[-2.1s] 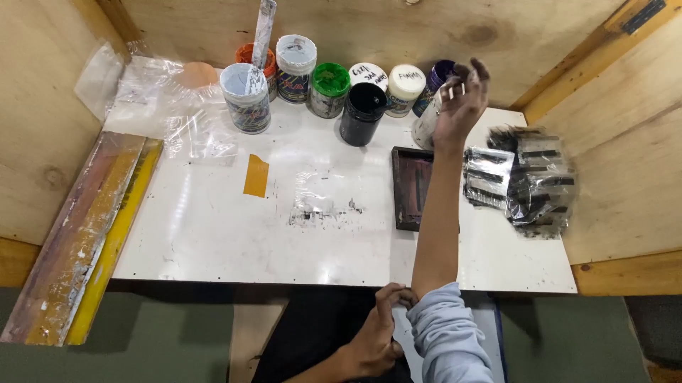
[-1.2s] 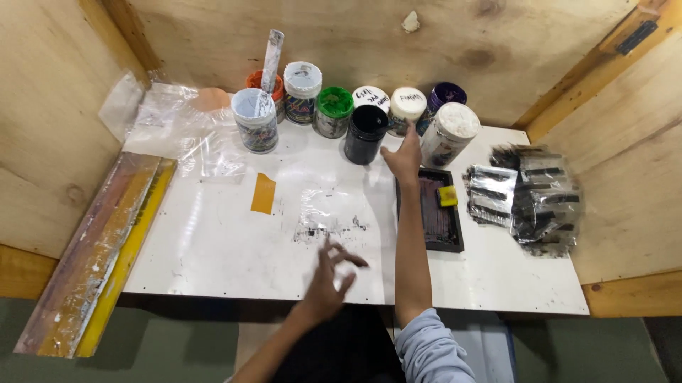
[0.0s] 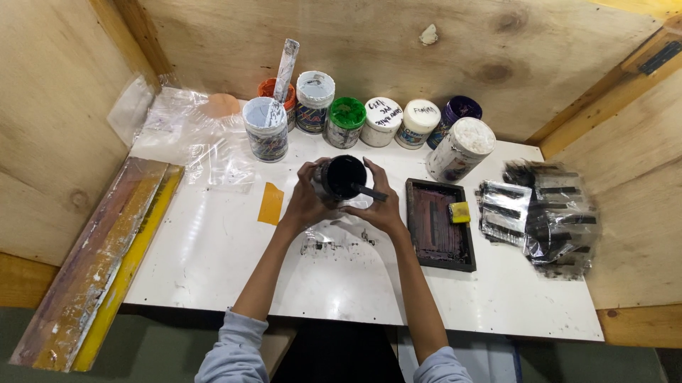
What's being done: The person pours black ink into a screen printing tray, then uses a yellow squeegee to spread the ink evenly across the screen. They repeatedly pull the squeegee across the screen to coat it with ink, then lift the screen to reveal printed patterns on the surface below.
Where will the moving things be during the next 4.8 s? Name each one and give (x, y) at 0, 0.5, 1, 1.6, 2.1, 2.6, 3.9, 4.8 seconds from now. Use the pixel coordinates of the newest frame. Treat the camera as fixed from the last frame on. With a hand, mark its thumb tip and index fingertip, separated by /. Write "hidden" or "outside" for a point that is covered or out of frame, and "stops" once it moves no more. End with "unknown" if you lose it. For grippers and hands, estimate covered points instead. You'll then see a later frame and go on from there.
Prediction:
black ink jar: (340, 179) (320, 173) (322, 174) stops
black stirring stick: (368, 191) (341, 194) (350, 190) (347, 190) (342, 197) (346, 196) (343, 198) (339, 203)
left hand: (348, 208)/(319, 166) (325, 191)/(298, 162) (329, 191)/(301, 166) (328, 196)/(306, 171) stops
right hand: (341, 208)/(365, 157) (341, 199)/(337, 192) (347, 194)/(348, 193) (346, 193)/(343, 191) (343, 198)/(338, 197) (342, 199)/(342, 198) (338, 202)/(340, 197) (336, 204)/(333, 205)

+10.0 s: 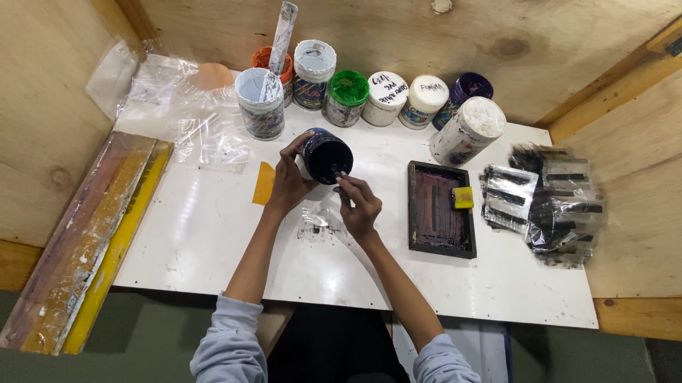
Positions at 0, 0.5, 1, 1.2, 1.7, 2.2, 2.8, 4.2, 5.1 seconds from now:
black ink jar: (325, 155) (323, 156) (325, 155) (325, 156) (322, 151) (315, 130) (334, 123) stops
black stirring stick: (341, 176) (353, 180) (334, 187) (344, 186) (345, 170) (344, 112) (359, 89) stops
small black screen printing frame: (441, 210) (441, 210) (441, 210) (441, 210) (441, 210) (441, 210) (441, 210) (331, 210) (316, 205)
small yellow squeegee: (462, 198) (462, 198) (462, 198) (462, 198) (462, 198) (462, 198) (462, 198) (357, 190) (340, 189)
left hand: (329, 172)/(302, 149) (327, 172)/(300, 150) (328, 172)/(302, 146) (329, 174)/(302, 147) (327, 168)/(299, 138) (318, 158)/(291, 140) (313, 156)/(310, 141) (300, 150)/(297, 153) (288, 156)/(286, 154)
right hand: (338, 184)/(336, 179) (356, 180)/(354, 180) (331, 193)/(330, 188) (340, 187)/(342, 184) (344, 179)/(363, 155) (358, 173)/(360, 163) (426, 162)/(425, 151) (362, 211)/(369, 191) (343, 210)/(349, 189)

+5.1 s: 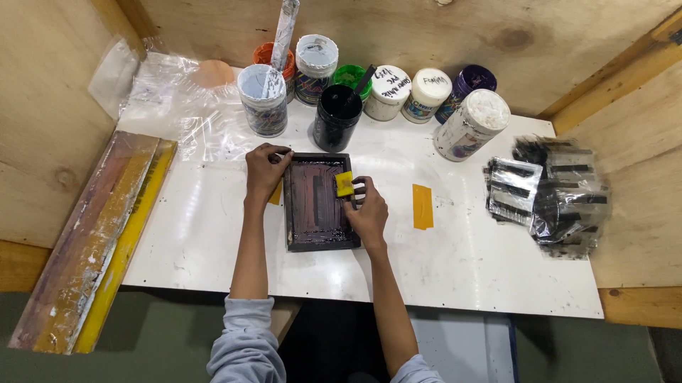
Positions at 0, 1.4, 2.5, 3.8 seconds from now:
black stirring stick: (361, 84) (361, 84) (361, 79) (398, 127)
right hand: (347, 205)/(354, 184) (342, 207)/(351, 182) (352, 81)/(369, 63) (433, 132)/(451, 133)

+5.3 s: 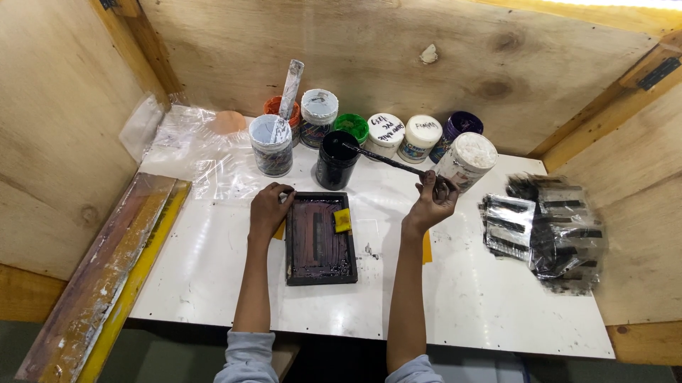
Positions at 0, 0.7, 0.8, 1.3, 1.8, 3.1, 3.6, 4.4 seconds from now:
black stirring stick: (390, 162) (361, 195) (359, 198) (362, 196) (361, 197) (383, 176) (382, 160) (363, 152)
right hand: (433, 171)/(443, 178) (397, 176)/(404, 180) (391, 177)/(398, 181) (386, 178)/(396, 181) (386, 178)/(396, 180) (421, 175)/(424, 181) (405, 172)/(425, 175) (352, 210)/(361, 212)

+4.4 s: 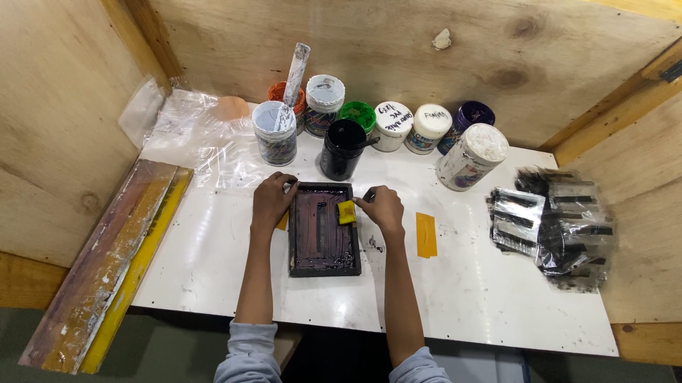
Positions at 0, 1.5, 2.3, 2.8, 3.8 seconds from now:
small yellow squeegee: (346, 212) (337, 207) (318, 198) (316, 201) (315, 230)
right hand: (356, 201)/(365, 203) (332, 211)/(348, 202) (320, 201)/(318, 194) (323, 203)/(317, 201) (323, 236)/(316, 232)

